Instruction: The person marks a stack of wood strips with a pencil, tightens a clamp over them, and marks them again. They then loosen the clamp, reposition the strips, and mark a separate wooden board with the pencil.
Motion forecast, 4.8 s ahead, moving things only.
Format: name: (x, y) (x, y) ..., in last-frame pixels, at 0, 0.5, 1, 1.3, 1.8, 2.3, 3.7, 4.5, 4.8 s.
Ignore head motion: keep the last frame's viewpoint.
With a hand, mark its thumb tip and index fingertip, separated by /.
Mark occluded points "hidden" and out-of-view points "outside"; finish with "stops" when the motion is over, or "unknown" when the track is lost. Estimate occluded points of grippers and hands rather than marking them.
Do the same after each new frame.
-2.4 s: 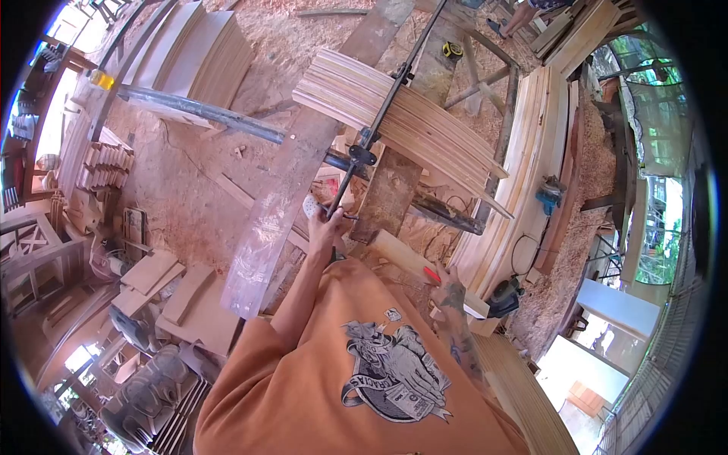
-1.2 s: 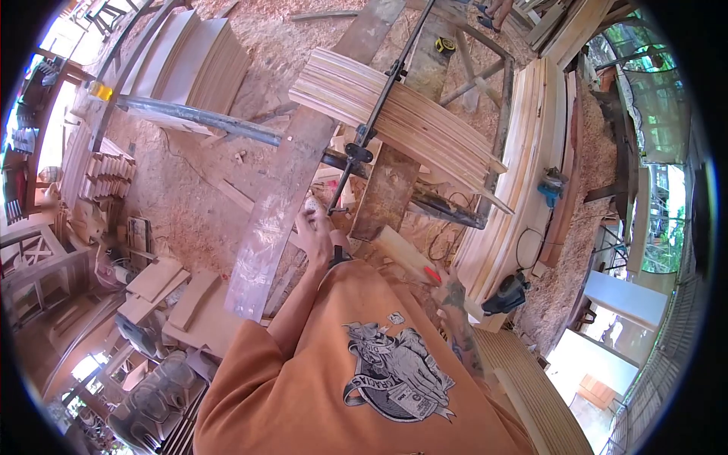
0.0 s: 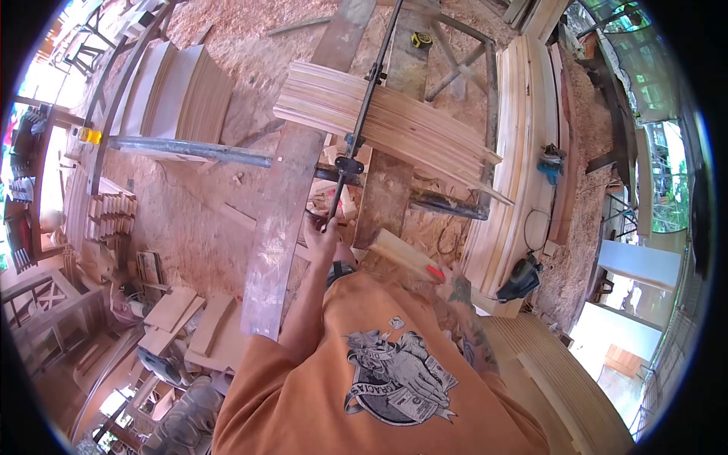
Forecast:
pale wooden board: (432, 271) (431, 273) (432, 273) (433, 264) (396, 183) (303, 159) (383, 227) (375, 226) (331, 193)
red carpenter pencil: (436, 273) (436, 275) (438, 277) (446, 274) (414, 190) (319, 162) (401, 238) (395, 234) (348, 194)
long metal bar clamp: (365, 108) (364, 108) (363, 110) (367, 106) (373, 92) (379, 112) (360, 105) (364, 104) (364, 111)
left hand: (333, 218)/(330, 214) (328, 215)/(345, 227) (338, 221)/(326, 207) (325, 208)/(340, 211) (342, 229)/(336, 215) (339, 227)/(344, 225) (332, 221)/(339, 217) (347, 221)/(334, 221) (302, 227)/(295, 219)
right hand: (432, 286)/(441, 259) (432, 290)/(442, 263) (433, 291)/(445, 265) (436, 287)/(448, 258) (397, 205)/(409, 169) (307, 180)/(322, 144) (393, 259)/(403, 219) (387, 253)/(394, 214) (335, 213)/(341, 172)

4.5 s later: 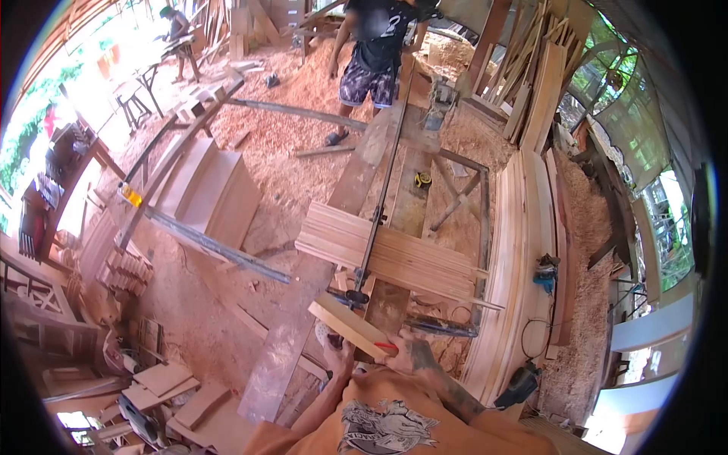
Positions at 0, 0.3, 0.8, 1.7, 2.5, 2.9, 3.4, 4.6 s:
pale wooden board: (370, 340) (337, 311) (220, 267) (291, 228) (290, 228) (287, 226) (288, 230) (293, 230)
red carpenter pencil: (386, 347) (350, 313) (377, 236) (402, 236) stops
stack of thin wood strips: (392, 253) (392, 253) (392, 253) (378, 262) stops
left hand: (348, 336)/(338, 335) (311, 335)/(306, 328) (205, 246)/(227, 256) (296, 214)/(294, 225) (295, 214)/(291, 229) (292, 211)/(288, 228) (295, 213)/(290, 231) (297, 213)/(294, 229)
right hand: (378, 361)/(386, 332) (338, 326)/(346, 297) (366, 231)/(370, 233) (400, 231)/(403, 229) stops

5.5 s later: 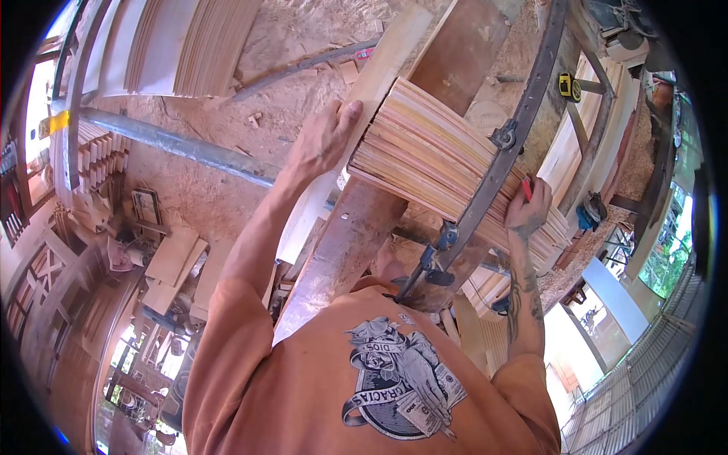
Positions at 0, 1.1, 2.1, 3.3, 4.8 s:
pale wooden board: (344, 134) (338, 122) (338, 131) (322, 289) (322, 289)
red carpenter pencil: (527, 190) (527, 190) (527, 190) (500, 270) (458, 299)
long metal bar clamp: (496, 176) (496, 176) (496, 176) (496, 176) (469, 172)
stack of thin wood strips: (461, 165) (457, 166) (459, 168) (483, 164) (483, 164)
left hand: (359, 103)/(343, 122) (333, 89)/(335, 108) (346, 79)/(349, 94) (366, 330)/(345, 322) (391, 291)/(387, 287)
right hand: (526, 181)/(533, 174) (525, 182)/(533, 174) (524, 180)/(532, 172) (494, 263)/(500, 255) (453, 296)/(456, 289)

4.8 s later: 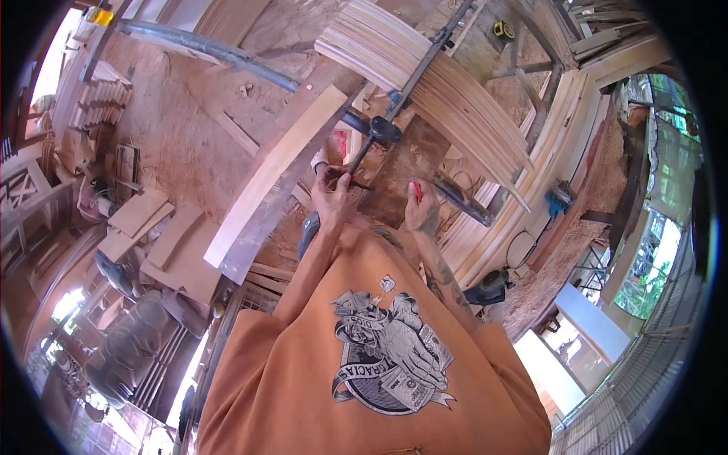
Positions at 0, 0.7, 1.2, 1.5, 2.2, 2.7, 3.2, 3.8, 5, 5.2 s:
red carpenter pencil: (417, 191) (420, 178) (390, 106) (364, 99) stops
left hand: (344, 175)/(341, 171) (351, 185)/(357, 174) (350, 177)/(346, 167) (350, 184)/(344, 159) (346, 181)/(348, 166) (347, 177)/(346, 174) (340, 164)/(354, 166) (343, 184)/(337, 172) (291, 180)/(269, 162) (280, 168)/(259, 149)
right hand: (411, 185)/(414, 181) (414, 173)/(414, 177) (386, 97)/(388, 93) (360, 90)/(364, 91) (360, 87)/(367, 93) (362, 87)/(374, 92) (366, 91)/(375, 95) (365, 87)/(370, 90) (361, 91)/(367, 95) (360, 91)/(365, 93)

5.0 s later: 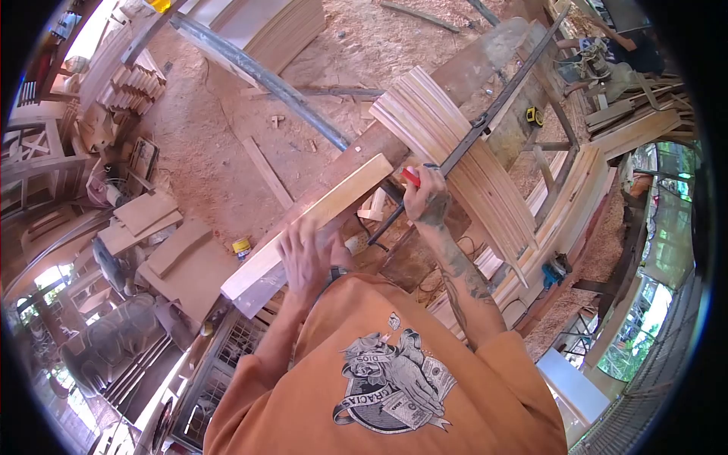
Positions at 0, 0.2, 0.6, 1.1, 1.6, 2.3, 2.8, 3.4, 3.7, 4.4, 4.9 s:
pale wooden board: (307, 224) (306, 217) (323, 93) (360, 88) (372, 94) (341, 75) (353, 73) (373, 101) (373, 100) (354, 76) (377, 97)
long metal bar clamp: (462, 148) (464, 146) (460, 140) (456, 130) (460, 130) (462, 129) stops
left hand: (331, 239)/(315, 220) (319, 223)/(303, 201) (336, 66)/(333, 64) (376, 58)/(377, 61) (389, 66)/(386, 67) (349, 36)/(349, 61) (370, 30)/(369, 61) (386, 54)/(377, 80) (382, 50)/(375, 77) (367, 36)/(366, 64) (390, 52)/(379, 77)

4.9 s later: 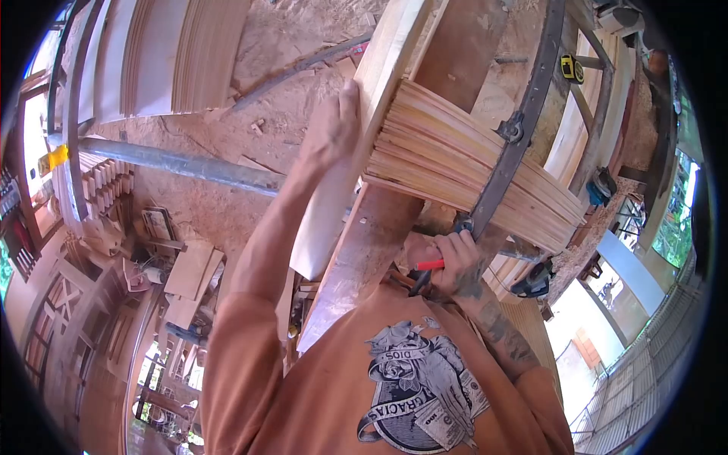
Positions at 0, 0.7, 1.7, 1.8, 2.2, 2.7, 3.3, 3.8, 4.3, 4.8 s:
pale wooden board: (358, 131) (286, 239) (290, 318) (290, 322) (292, 334) (308, 359) (550, 313) (568, 319) (516, 326) (517, 324)
red carpenter pencil: (430, 265) (444, 256) (440, 270) (443, 270) (466, 251) (470, 273) (499, 260) (504, 263) stops
long metal bar clamp: (500, 176) (493, 191) (485, 246) (480, 216) (492, 192) (506, 201) (518, 196) stops
left hand: (346, 78)/(347, 109) (266, 201)/(285, 204) (310, 326)/(299, 333) (311, 326)/(299, 333) (301, 331)/(287, 342) (320, 360)/(300, 348) (555, 324)/(544, 304) (558, 286)/(573, 259) (528, 243)/(564, 228) (526, 242)/(561, 223)
right hand: (435, 246)/(439, 242) (434, 252)/(434, 247) (438, 251)/(443, 244) (438, 251)/(444, 244) (439, 251)/(438, 247) (486, 286)/(497, 279) (514, 285)/(514, 270) (551, 341)/(556, 322) (515, 338)/(508, 322) (516, 336)/(513, 320)

